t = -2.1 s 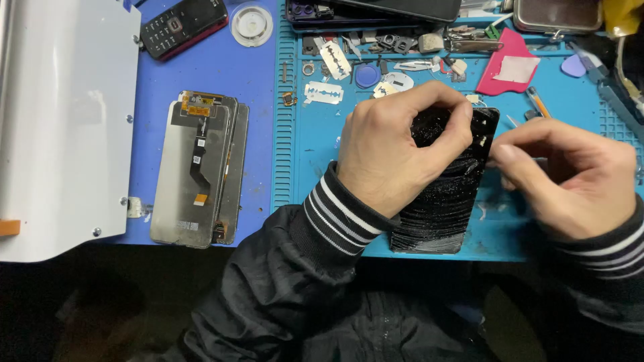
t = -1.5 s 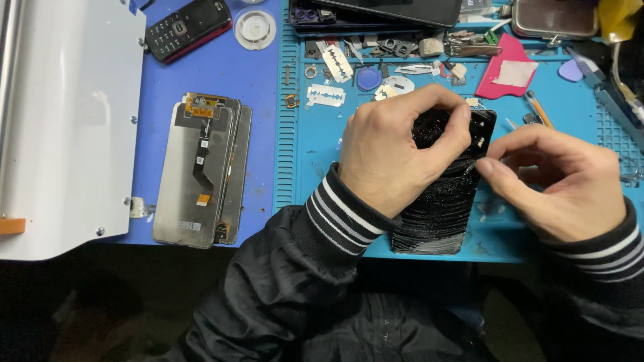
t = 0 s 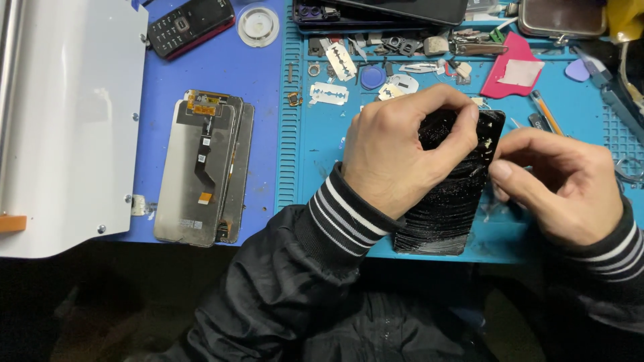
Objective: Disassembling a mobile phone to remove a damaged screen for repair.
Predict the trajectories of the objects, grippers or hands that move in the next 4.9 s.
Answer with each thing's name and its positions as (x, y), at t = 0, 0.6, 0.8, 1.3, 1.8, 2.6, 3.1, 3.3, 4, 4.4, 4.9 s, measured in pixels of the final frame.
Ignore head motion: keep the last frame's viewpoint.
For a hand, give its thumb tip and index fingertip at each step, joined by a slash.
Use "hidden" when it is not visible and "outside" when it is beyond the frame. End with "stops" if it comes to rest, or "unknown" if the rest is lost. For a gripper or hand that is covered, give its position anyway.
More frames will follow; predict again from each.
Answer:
left hand: (470, 112)/(468, 120) (470, 112)/(467, 118) (469, 110)/(465, 122) (472, 110)/(466, 119) (468, 109)/(465, 118) (479, 101)/(474, 115) (488, 109)/(482, 116) (490, 99)/(462, 134) (494, 109)/(486, 121) (513, 104)/(490, 120) (511, 114)/(486, 114)
right hand: (491, 165)/(489, 170) (476, 173)/(481, 171) (486, 182)/(481, 170) (456, 200)/(488, 182) (514, 151)/(498, 120) (534, 115)/(527, 75) (530, 111)/(491, 111) (498, 116)/(490, 123) (510, 122)/(502, 131) (490, 145)/(491, 119) (505, 127)/(489, 121)

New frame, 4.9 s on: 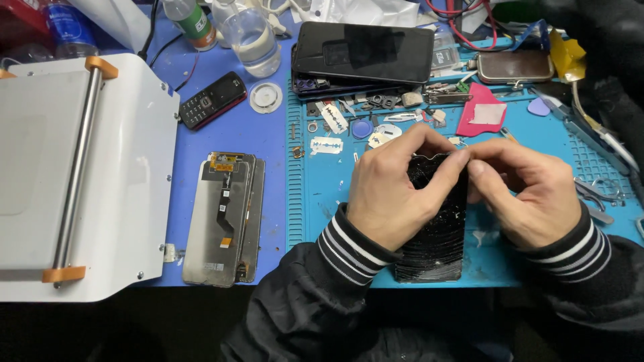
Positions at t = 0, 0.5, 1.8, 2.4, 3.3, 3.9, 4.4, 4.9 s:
left hand: (465, 154)/(449, 155) (465, 155)/(453, 154) (421, 150)/(428, 153) (429, 152)/(430, 151) (425, 151)/(427, 155) (429, 153)/(431, 160) stops
right hand: (474, 164)/(461, 160) (479, 155)/(465, 160) (458, 153)/(453, 155) (451, 157)/(451, 159) (457, 160)/(446, 155) (462, 158)/(463, 171) (462, 162)/(459, 162) (444, 160)/(454, 165)

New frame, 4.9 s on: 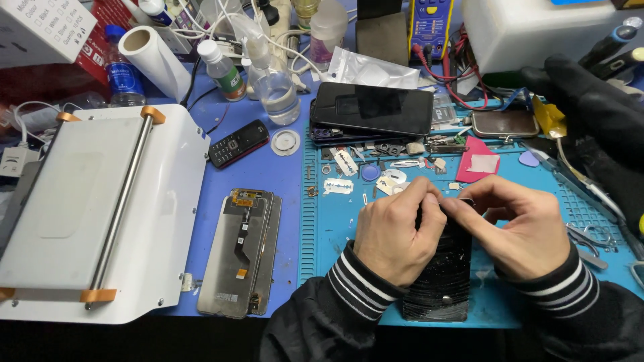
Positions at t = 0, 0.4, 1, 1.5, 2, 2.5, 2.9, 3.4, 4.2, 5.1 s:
right hand: (446, 204)/(456, 208) (467, 196)/(457, 203) (463, 200)/(460, 210) (466, 201)/(463, 208) (468, 205)/(465, 212) (472, 213)/(471, 210) (480, 236)/(475, 234) (478, 247)/(475, 248) (478, 194)/(468, 198) (466, 202)/(453, 197)

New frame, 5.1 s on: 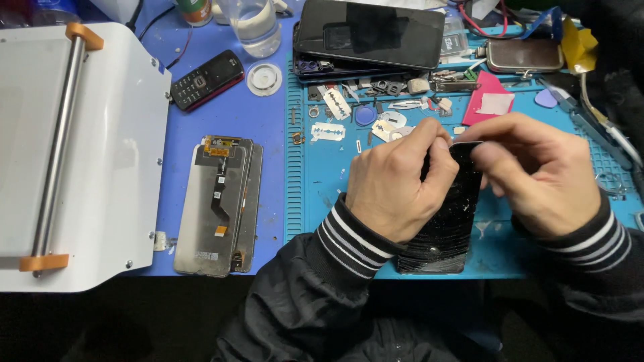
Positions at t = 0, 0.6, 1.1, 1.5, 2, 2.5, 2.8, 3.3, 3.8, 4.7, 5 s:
left hand: (438, 143)/(439, 149) (437, 141)/(438, 146) (457, 137)/(443, 149) (470, 162)/(456, 147) (455, 145)/(447, 146) (449, 143)/(432, 141) (432, 162)/(435, 141) (454, 148)/(428, 146) (401, 141)/(444, 129) (442, 151)/(423, 144) (403, 137)/(420, 141)
right hand: (476, 145)/(461, 140) (449, 186)/(454, 159) (457, 191)/(460, 167) (469, 134)/(467, 155) (441, 184)/(452, 141) (432, 184)/(446, 145) (440, 179)/(448, 141) (427, 187)/(445, 143) (441, 150)/(449, 145) (450, 166)/(451, 139) (447, 163)/(452, 143)

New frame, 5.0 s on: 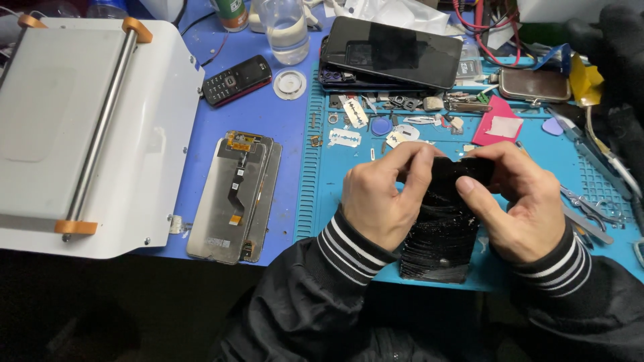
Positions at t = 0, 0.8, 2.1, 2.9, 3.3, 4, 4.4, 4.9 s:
left hand: (426, 152)/(440, 158) (439, 147)/(454, 147) (409, 157)/(419, 125) (450, 158)/(435, 165) (459, 164)/(439, 159) (439, 157)/(440, 164) (452, 161)/(440, 162) (454, 158)/(442, 160)
right hand: (462, 181)/(469, 163) (448, 194)/(462, 164) (453, 188)/(469, 162) stops

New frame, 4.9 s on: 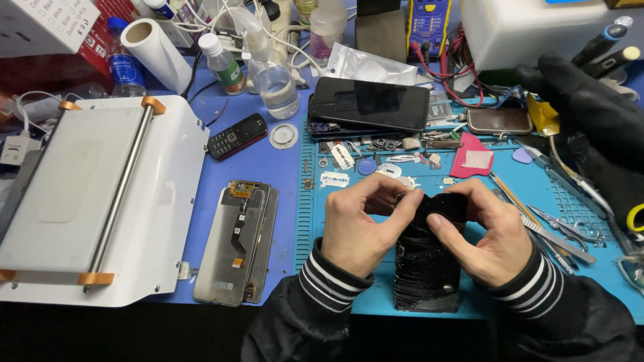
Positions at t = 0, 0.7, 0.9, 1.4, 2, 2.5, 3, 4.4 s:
left hand: (419, 194)/(411, 197) (391, 199)/(402, 193) (414, 192)/(409, 198) (399, 188)/(412, 193) (405, 189)/(407, 198) (412, 194)/(409, 193) (394, 187)/(415, 193) (401, 185)/(421, 189)

